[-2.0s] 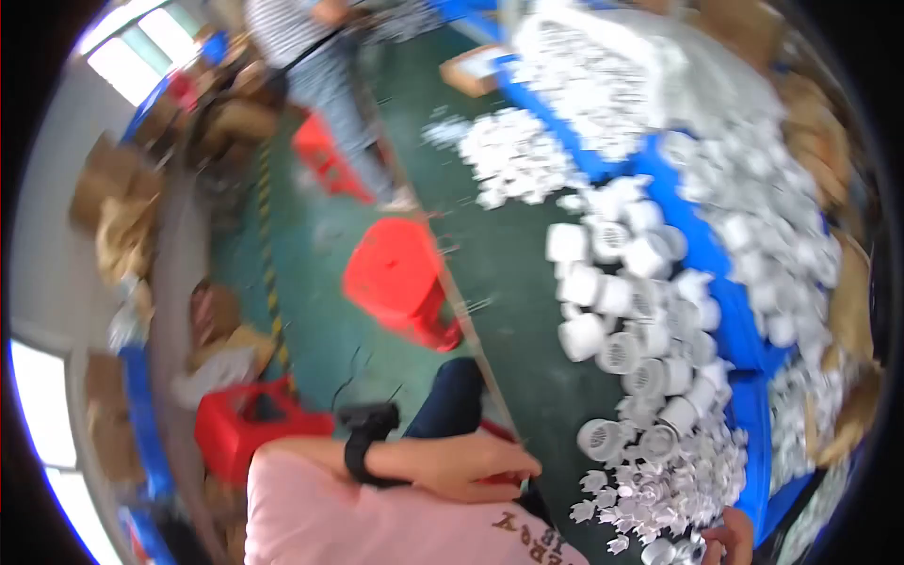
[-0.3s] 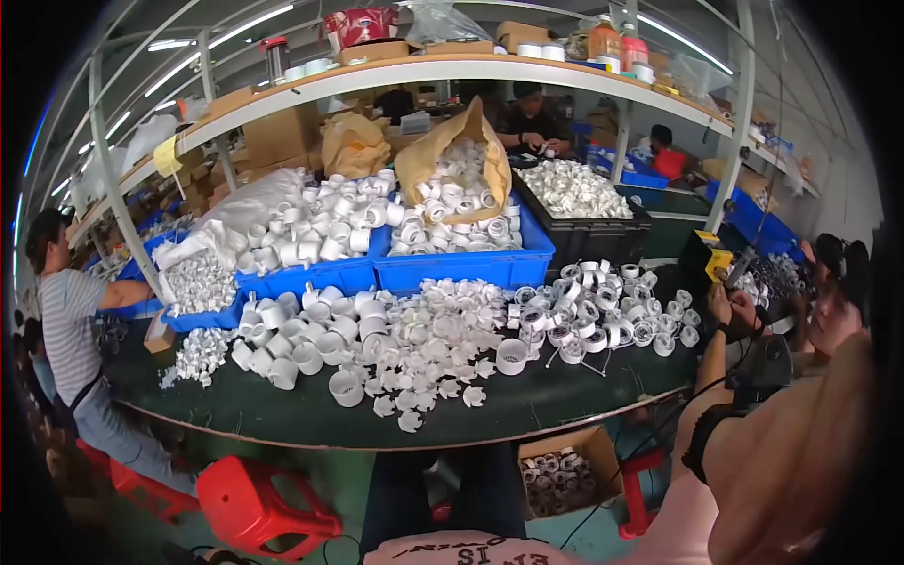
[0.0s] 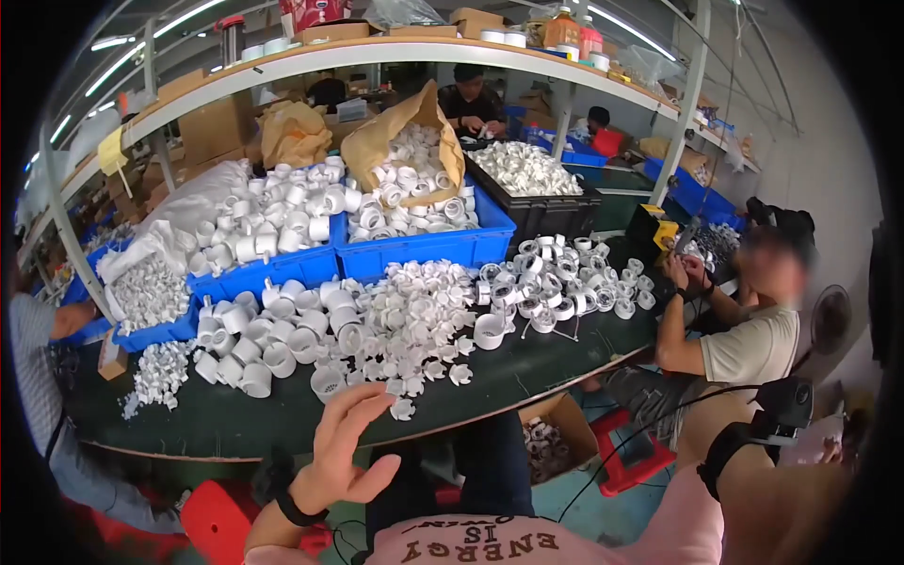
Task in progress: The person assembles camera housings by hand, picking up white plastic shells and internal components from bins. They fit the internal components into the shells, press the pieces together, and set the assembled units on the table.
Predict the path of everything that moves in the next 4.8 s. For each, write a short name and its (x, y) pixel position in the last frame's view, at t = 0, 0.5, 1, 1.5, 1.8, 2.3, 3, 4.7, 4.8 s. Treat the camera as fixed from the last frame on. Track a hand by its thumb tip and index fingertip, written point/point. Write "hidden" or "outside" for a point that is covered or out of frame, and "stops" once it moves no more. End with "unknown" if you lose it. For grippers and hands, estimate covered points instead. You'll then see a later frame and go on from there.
round wired module: hidden hidden (543, 318) (552, 319) (553, 317) (530, 371) (494, 352) stops
white finned insert: hidden hidden hidden hidden hidden hidden (438, 347) (444, 367) (445, 367)
left hand: (402, 464)/(391, 414) (422, 428)/(420, 402) (470, 388)/(469, 357) (488, 372)/(487, 356) (483, 381)/(486, 352) (410, 417)/(413, 384) (452, 375)/(441, 359) (455, 388)/(451, 368) (455, 389)/(451, 369)
right hand: (721, 530)/(848, 403) (546, 349)/(551, 332) (540, 335)/(556, 312) (549, 308)/(564, 314) (543, 330)/(551, 311) (536, 380)/(525, 346) (489, 355)/(492, 332) (498, 354)/(490, 337) (498, 353)/(491, 337)

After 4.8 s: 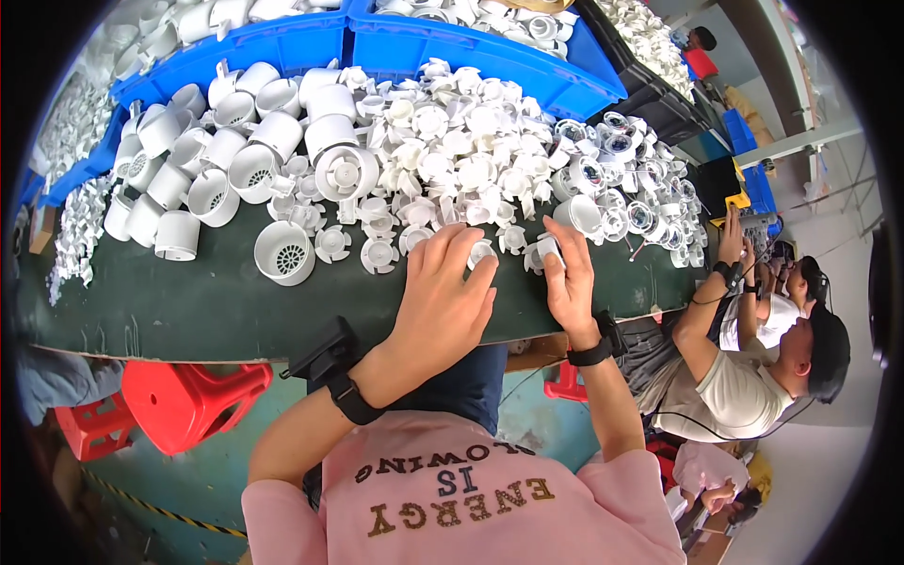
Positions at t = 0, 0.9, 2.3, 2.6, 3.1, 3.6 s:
round wired module: (549, 253) (483, 307) (321, 329) (322, 342) (377, 333) (434, 323)
white finned insert: (480, 254) (473, 311) (331, 332) (330, 345) (383, 338) (463, 324)
bunch of white plastic rings: hidden hidden (416, 11) (439, 15) (504, 112) (520, 109)
left hand: (485, 294)/(490, 264) (435, 282)/(495, 338) (308, 284)/(346, 298) (304, 300)/(338, 309) (356, 297)/(413, 298) (442, 289)/(466, 290)
right hand: (553, 252)/(549, 222) (501, 333)/(503, 273) (415, 34)/(416, 9) (455, 14)/outside (519, 123)/(505, 84) (560, 109)/(552, 82)

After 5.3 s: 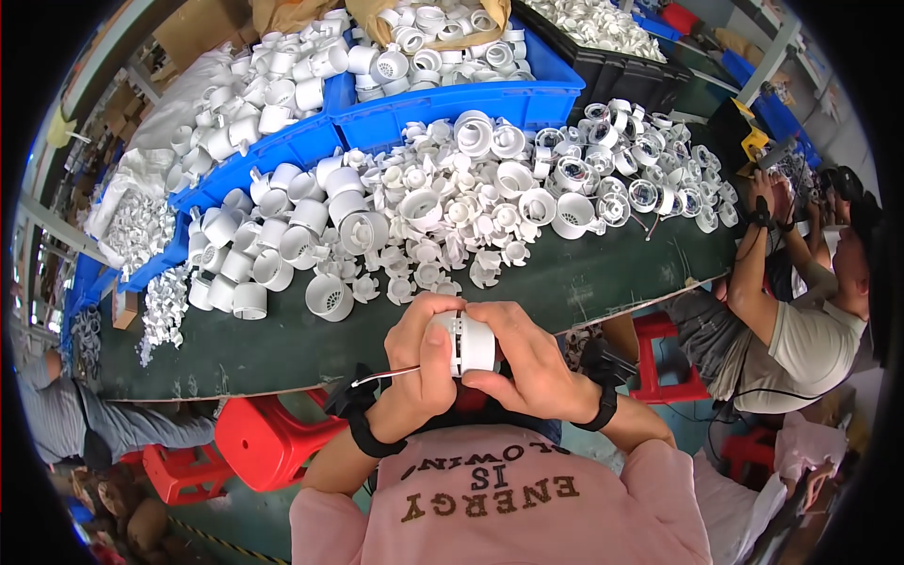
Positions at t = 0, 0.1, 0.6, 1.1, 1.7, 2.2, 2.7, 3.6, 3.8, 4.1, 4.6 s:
white perforated housing shell: (572, 215) (572, 215) (572, 215) (572, 215) (564, 279) (497, 335) (424, 326) (258, 327) stops
round wired module: (445, 343) (444, 343) (452, 345) (625, 266) (617, 278) (526, 334) (448, 330) (249, 325) stops
round wired module: (613, 209) (613, 209) (613, 209) (613, 209) (613, 209) (613, 209) (613, 209) (608, 237) (630, 249) (607, 256) (568, 258)
white finned insert: hidden hidden hidden hidden hidden hidden hidden hidden (559, 259) (545, 268) (527, 230)
white plastic ring sleeve: (479, 343) (476, 343) (471, 347) (614, 270) (603, 277) hidden hidden hidden hidden hidden hidden
left hand: (441, 324)/(456, 305) (440, 329)/(455, 308) (443, 319)/(463, 314) (577, 258)/(561, 200) (563, 269)/(570, 256) (468, 298)/(499, 307) (435, 335)/(407, 294) (523, 287)/(521, 249) (556, 291)/(562, 257) (548, 289)/(551, 265) (533, 252)/(527, 245)
right hand: (462, 379)/(473, 306) (464, 381)/(475, 310) (459, 370)/(472, 304) (630, 260)/(622, 242) (606, 318)/(605, 244) (521, 387)/(521, 293) (477, 359)/(470, 295) (603, 250)/(618, 210) (616, 260)/(629, 228) (609, 249)/(610, 241) (586, 261)/(575, 232)

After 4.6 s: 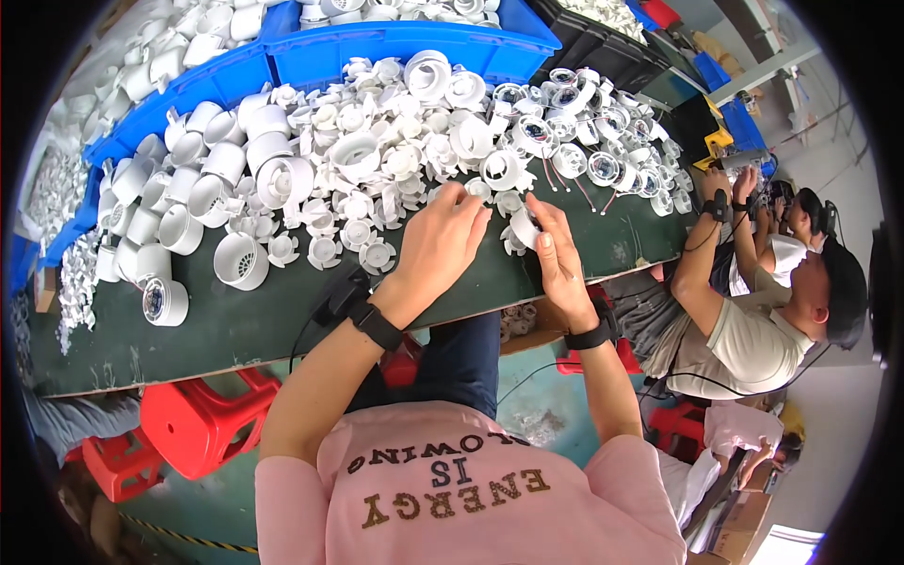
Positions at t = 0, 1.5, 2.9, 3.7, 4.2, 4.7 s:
round wired module: (525, 227) (542, 234) (324, 354) (429, 293) (401, 320) (402, 348)
white finned insert: (477, 191) (530, 249) (339, 352) (451, 289) (422, 318) (421, 347)
white plastic ring sleeve: (501, 169) (501, 169) hidden (469, 262) (444, 314) (444, 342)
left hand: (483, 216)/(475, 208) (506, 348)/(498, 278) (298, 316)/(344, 333) (420, 252)/(440, 268) (403, 301)/(415, 279) (405, 346)/(410, 299)
right hand: (543, 232)/(531, 199) (538, 247)/(548, 210) (433, 297)/(426, 269) (478, 294)/(477, 266) (438, 329)/(435, 274) (432, 354)/(424, 284)

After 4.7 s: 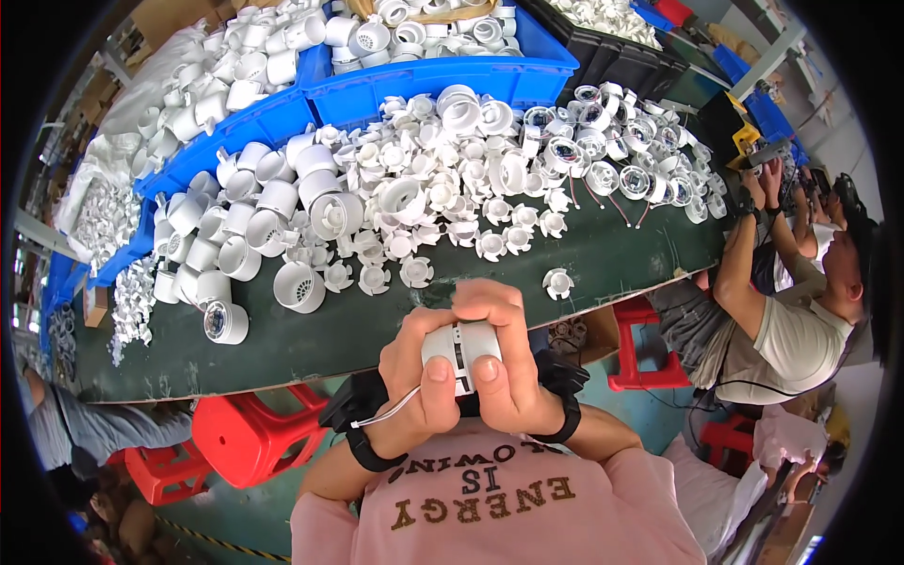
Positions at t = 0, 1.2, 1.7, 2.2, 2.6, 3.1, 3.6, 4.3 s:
white perforated housing shell: (298, 287) (298, 287) (311, 323) (328, 382) (329, 402) (342, 377) (349, 377) (226, 346)
round wired module: (442, 359) (400, 288) (325, 314) (340, 379) (337, 400) (340, 392) (342, 385) (216, 345)
white plastic ring sleeve: (480, 353) (393, 280) hidden hidden hidden hidden hidden hidden
left hand: (446, 358)/(451, 317) (359, 340)/(296, 294) (340, 337)/(293, 299) (303, 379)/(321, 345) (321, 411)/(321, 372) (318, 361)/(335, 339) (368, 365)/(354, 338) (227, 333)/(219, 352)
right hand: (469, 364)/(462, 303) (386, 300)/(393, 247) (345, 345)/(331, 282) (364, 420)/(339, 337) (366, 424)/(337, 356) (358, 368)/(364, 334) (373, 404)/(358, 346) (562, 260)/(567, 228)

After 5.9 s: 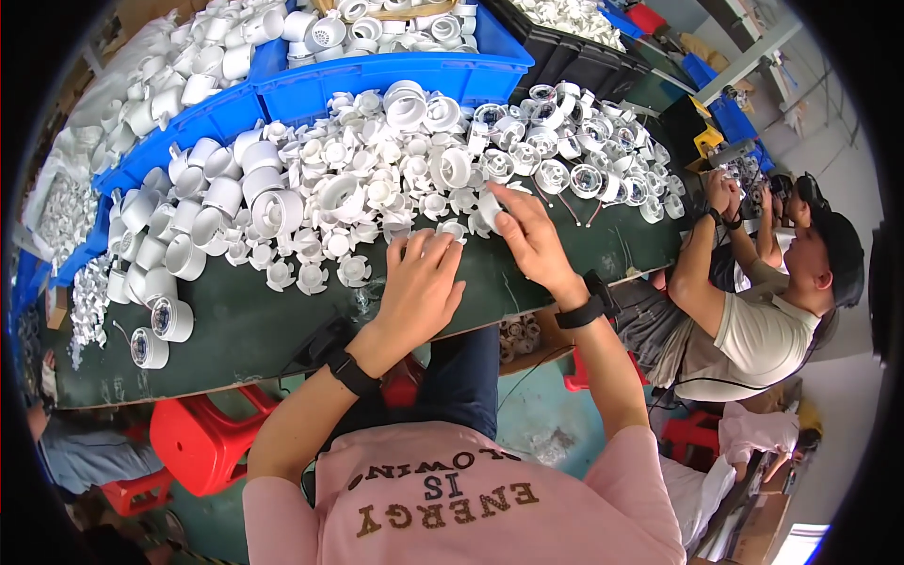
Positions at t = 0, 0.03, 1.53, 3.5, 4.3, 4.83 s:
round wired module: (490, 209) (486, 211) (476, 230) (367, 302) (318, 346) (320, 366)
white finned insert: (451, 232) (452, 232) (416, 252) (382, 287) (330, 343) (338, 363)
white plastic ring sleeve: (452, 167) (452, 167) (452, 167) (377, 278) (346, 338) (354, 360)
left hand: (457, 289)/(459, 249) (457, 289)/(459, 250) (447, 322)/(443, 284) (341, 270)/(372, 265) (295, 322)/(328, 310) (306, 351)/(325, 321)
right hand: (507, 213)/(500, 185) (501, 217)/(494, 188) (487, 234)/(478, 204) (376, 300)/(378, 227) (356, 376)/(342, 305) (356, 403)/(344, 318)

